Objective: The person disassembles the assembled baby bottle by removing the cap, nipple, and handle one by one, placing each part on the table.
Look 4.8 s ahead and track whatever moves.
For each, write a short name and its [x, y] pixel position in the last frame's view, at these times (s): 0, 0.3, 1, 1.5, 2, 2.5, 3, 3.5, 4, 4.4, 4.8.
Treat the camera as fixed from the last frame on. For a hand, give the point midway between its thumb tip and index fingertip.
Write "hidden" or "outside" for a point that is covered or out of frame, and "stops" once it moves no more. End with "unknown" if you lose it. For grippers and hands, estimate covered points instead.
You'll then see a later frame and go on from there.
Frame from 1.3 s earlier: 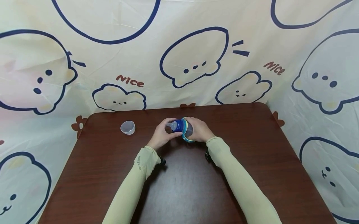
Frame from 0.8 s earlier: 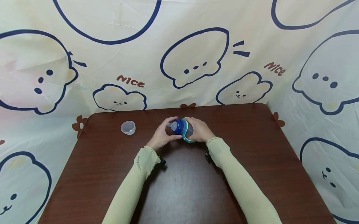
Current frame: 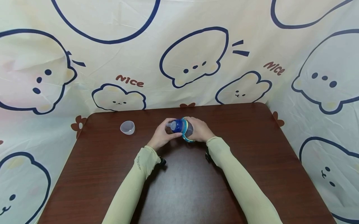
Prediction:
blue collar with nipple and straw: [177, 126] [176, 126] [172, 123] [168, 119] [164, 116] [161, 113] [159, 110] [158, 110] [158, 113] [157, 114] [156, 117]
left hand: [176, 127] [175, 126] [172, 123] [167, 119] [164, 116] [161, 113] [158, 109] [157, 110] [157, 113] [155, 115] [155, 117]

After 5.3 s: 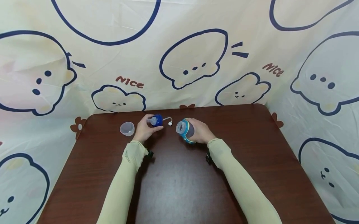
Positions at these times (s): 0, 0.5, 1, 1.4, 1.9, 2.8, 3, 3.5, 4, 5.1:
left hand: [155, 121] [153, 123] [153, 124] [153, 125] [153, 127] stops

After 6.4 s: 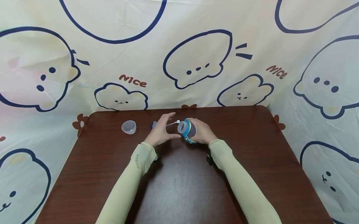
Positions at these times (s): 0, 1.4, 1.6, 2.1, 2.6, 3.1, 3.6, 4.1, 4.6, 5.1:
turquoise and yellow handle ring: [187, 131] [187, 130] [188, 130] [187, 130] [187, 129] [187, 128] [185, 126] [183, 126] [175, 123] [164, 119]
left hand: [174, 124] [185, 126] [185, 126] [185, 125] [184, 125] [184, 124] [182, 123] [180, 122] [173, 120] [161, 116]

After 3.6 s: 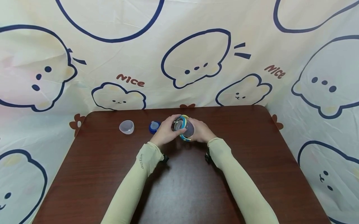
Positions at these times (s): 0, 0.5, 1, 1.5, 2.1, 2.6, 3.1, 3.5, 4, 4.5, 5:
turquoise and yellow handle ring: [183, 126] [181, 126] [173, 123] [162, 119] [147, 115] [139, 113] [130, 113] [121, 113] [110, 114] [102, 116] [103, 120]
left hand: [180, 123] [178, 122] [171, 119] [160, 116] [145, 111] [136, 109] [126, 110] [117, 109] [106, 108] [98, 111] [98, 115]

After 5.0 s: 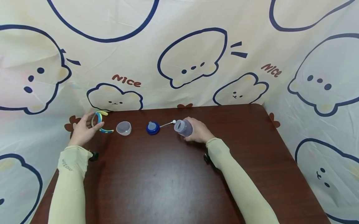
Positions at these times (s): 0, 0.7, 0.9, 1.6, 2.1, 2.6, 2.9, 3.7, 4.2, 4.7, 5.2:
turquoise and yellow handle ring: [99, 121] [101, 127] [101, 129] stops
left hand: [94, 116] [96, 122] [96, 123] [97, 125] [96, 126] [96, 127] stops

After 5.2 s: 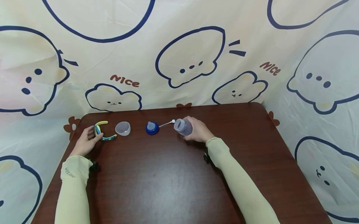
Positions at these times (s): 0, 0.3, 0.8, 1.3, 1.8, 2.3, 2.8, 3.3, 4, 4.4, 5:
clear baby bottle body: [183, 127] [184, 126] [184, 127] [185, 126] [185, 125] [186, 124] [187, 125] [188, 123] [190, 119] stops
left hand: [94, 129] [93, 129] [91, 127] [120, 119] [148, 125] [176, 138] unknown
right hand: [180, 130] [180, 130] [180, 129] [180, 129] [180, 128] [180, 128] [180, 128] [182, 125] [184, 120] [185, 117] [186, 116]

